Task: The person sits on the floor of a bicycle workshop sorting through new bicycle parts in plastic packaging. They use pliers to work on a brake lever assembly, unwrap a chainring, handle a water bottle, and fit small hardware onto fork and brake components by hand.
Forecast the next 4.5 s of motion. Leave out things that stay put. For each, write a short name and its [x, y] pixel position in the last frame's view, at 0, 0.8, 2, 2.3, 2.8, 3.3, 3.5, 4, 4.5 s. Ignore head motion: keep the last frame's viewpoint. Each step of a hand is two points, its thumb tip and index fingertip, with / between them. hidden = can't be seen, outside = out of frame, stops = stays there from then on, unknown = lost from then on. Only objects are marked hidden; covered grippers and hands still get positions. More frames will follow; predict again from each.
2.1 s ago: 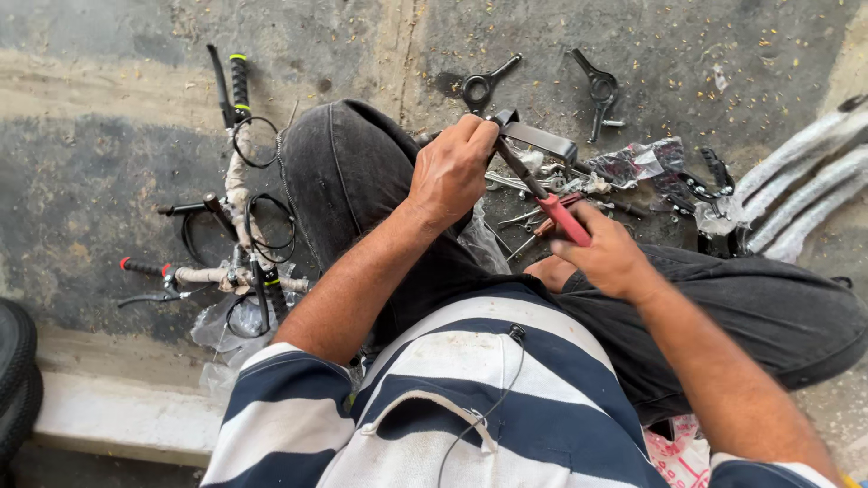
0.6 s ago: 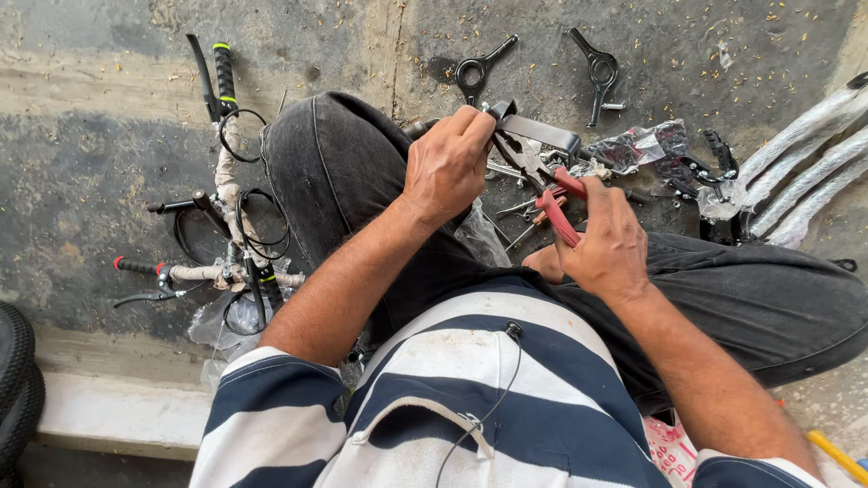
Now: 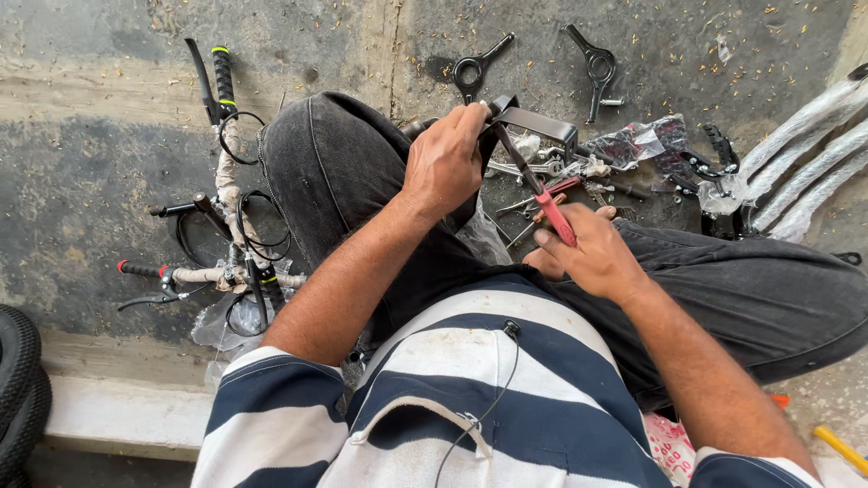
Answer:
left hand: [475, 144]/[484, 113] [485, 146]/[475, 130] stops
right hand: [539, 239]/[543, 214] [541, 239]/[547, 197] [553, 229]/[556, 191] [546, 248]/[540, 216] [547, 256]/[530, 240] [544, 252]/[545, 212] [542, 258]/[538, 217] [544, 263]/[528, 234] [553, 226]/[556, 189]

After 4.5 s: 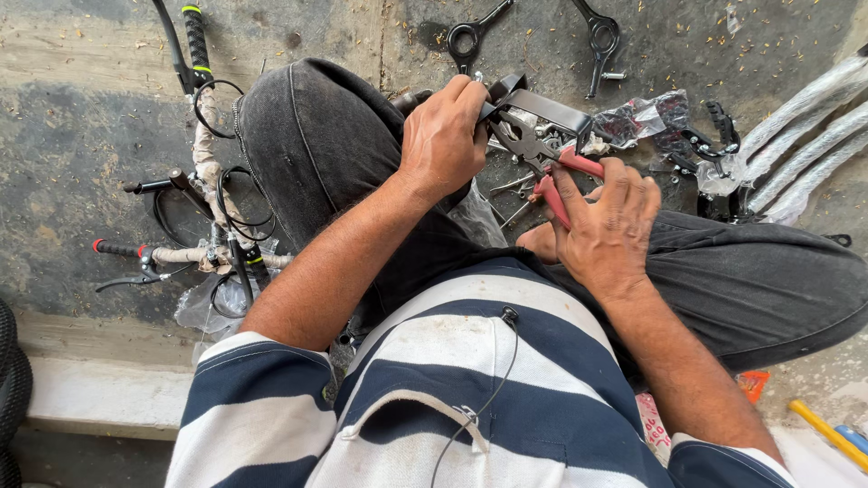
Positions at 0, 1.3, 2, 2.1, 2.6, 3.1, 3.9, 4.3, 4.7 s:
red-handled pliers: [547, 161] [561, 173] [624, 135] [591, 155] [534, 164] [543, 146] [539, 186] stops
black chain guard with metal bracket: [491, 127] [475, 138] [476, 140] [475, 143] [475, 150] [470, 153] [485, 144] [489, 140] [491, 140]
left hand: [481, 126]/[478, 106] [474, 100]/[470, 72] [474, 92]/[471, 68] [469, 99]/[470, 70] [475, 103]/[473, 76] [477, 104]/[472, 88] [481, 132]/[485, 120] [483, 134]/[495, 116] [484, 134]/[495, 120]
right hand: [551, 207]/[556, 168] [571, 206]/[580, 208] [611, 180]/[602, 166] [581, 198]/[578, 177] [542, 215]/[547, 176] [552, 200]/[561, 157] [550, 251]/[526, 214] [550, 241]/[552, 199] [546, 247]/[554, 204]

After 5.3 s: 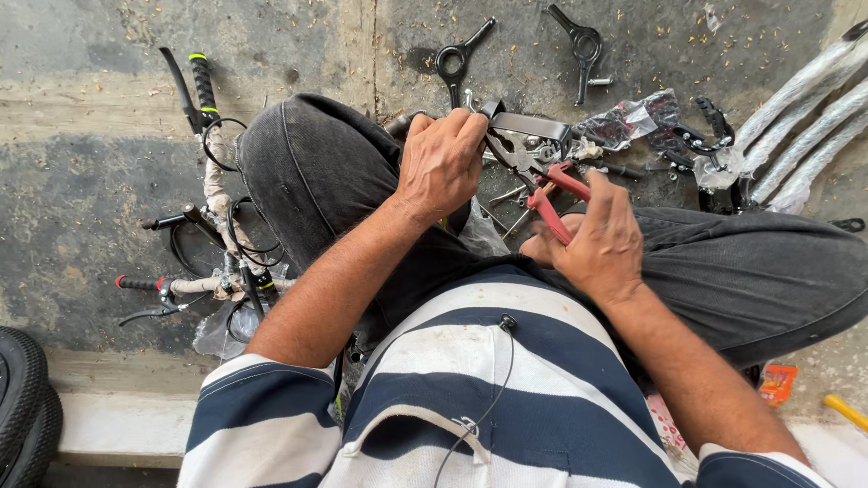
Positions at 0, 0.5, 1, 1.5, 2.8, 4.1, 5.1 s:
black chain guard with metal bracket: [477, 165] [475, 171] [479, 173] [476, 177] [475, 172] [470, 190] [472, 184]
right hand: [545, 225]/[582, 182] [552, 234]/[573, 184] [551, 233]/[577, 182] [546, 232]/[569, 180] [530, 244]/[560, 184] [587, 205]/[594, 161] [527, 247]/[574, 179]

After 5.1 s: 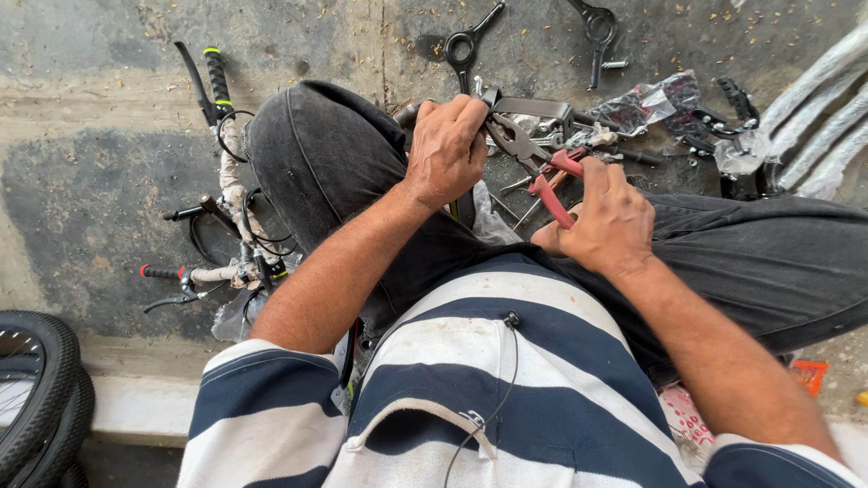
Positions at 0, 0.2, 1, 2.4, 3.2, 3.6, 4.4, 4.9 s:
red-handled pliers: [541, 165] [536, 161] [580, 174] [574, 150] stops
black chain guard with metal bracket: [477, 169] [471, 171] [481, 123] [231, 234] hidden hidden hidden [214, 227]
clear plastic chainring bag: hidden hidden hidden hidden [821, 222] [831, 239] outside outside
black chainring with crank: hidden hidden hidden hidden [808, 233] [822, 243] outside outside
left hand: [478, 136]/[480, 121] [478, 131]/[480, 115] [348, 16]/[362, 27] [261, 325]/[282, 325] [425, 70]/[413, 66] [449, 130]/[441, 128] outside [557, 42]/[563, 47]
right hand: [534, 233]/[584, 162] [551, 237]/[571, 175] [548, 140]/[532, 128] [805, 396]/[742, 372] [759, 226]/[821, 240] [848, 237]/[844, 243] outside outside/[695, 13]

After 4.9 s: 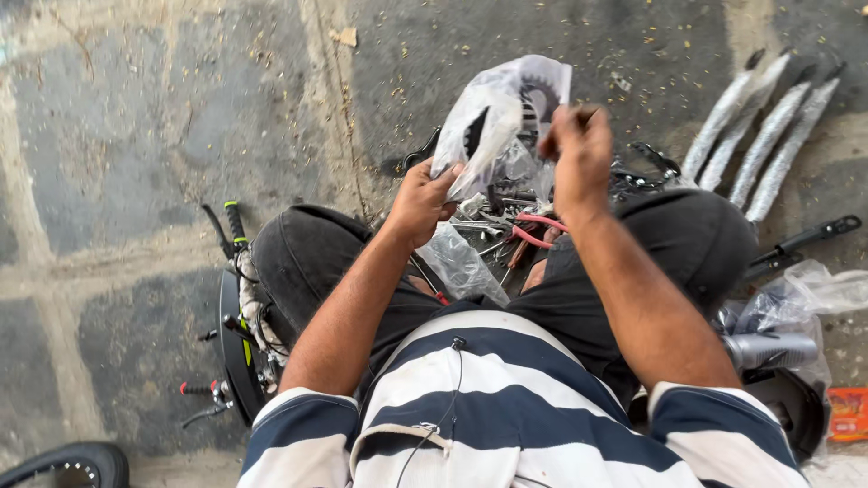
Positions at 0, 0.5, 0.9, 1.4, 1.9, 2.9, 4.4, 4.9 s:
clear plastic chainring bag: [502, 125] [460, 103] [456, 110] [433, 103] [355, 104] [431, 131] outside [408, 163]
black chainring with crank: [519, 119] [468, 85] [462, 94] [449, 84] [358, 107] [406, 126] [430, 106] [578, 62]
black crank arm: hidden hidden hidden hidden hidden hidden [550, 136] [749, 99]
left hand: [462, 164]/[469, 165] [441, 164]/[450, 160] [446, 172]/[451, 162] [415, 145]/[418, 146] [375, 162]/[368, 155] [350, 126]/[366, 120] outside [381, 147]/[372, 129]
right hand: [559, 114]/[557, 124] [465, 171]/[471, 151] [458, 177]/[472, 146] [488, 162]/[488, 151] [476, 164]/[477, 164] [513, 124]/[505, 132] [537, 135]/[525, 121] [685, 85]/[683, 91]

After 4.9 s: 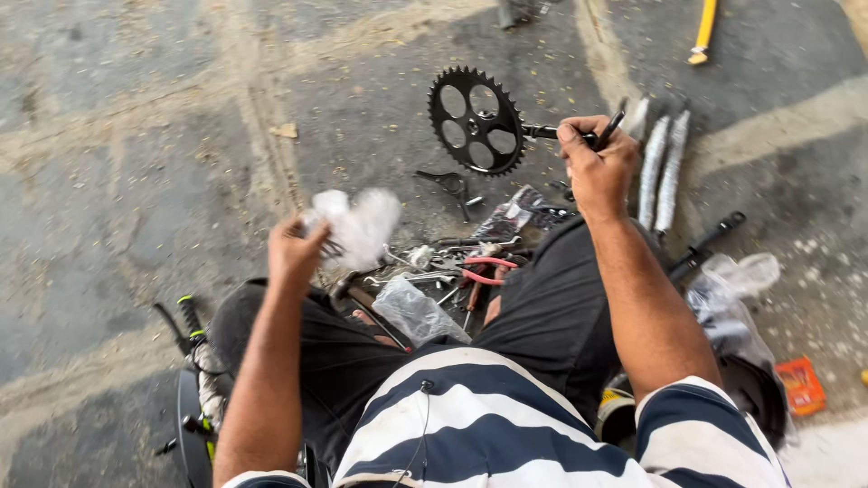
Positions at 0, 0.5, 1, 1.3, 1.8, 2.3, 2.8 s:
clear plastic chainring bag: [353, 228] [431, 251] [434, 257] [415, 244] [397, 245] [500, 254] [464, 333]
black chainring with crank: [476, 122] [393, 184] [394, 184] [371, 185] [343, 185] [534, 114] [729, 254]
black crank arm: [609, 130] [473, 241] [485, 217] [465, 248] [509, 231] [625, 198] hidden
left hand: [325, 218]/[314, 203] [400, 197]/[415, 199] [393, 205]/[400, 206] [365, 197]/[364, 199] [344, 190]/[350, 188] [498, 215]/[485, 164] [466, 348]/[470, 322]
right hand: [560, 127]/[561, 132] [460, 241]/[453, 212] [459, 240]/[451, 233] [455, 261]/[449, 255] [486, 238]/[477, 238] [589, 197]/[573, 195] [705, 254]/[700, 250]

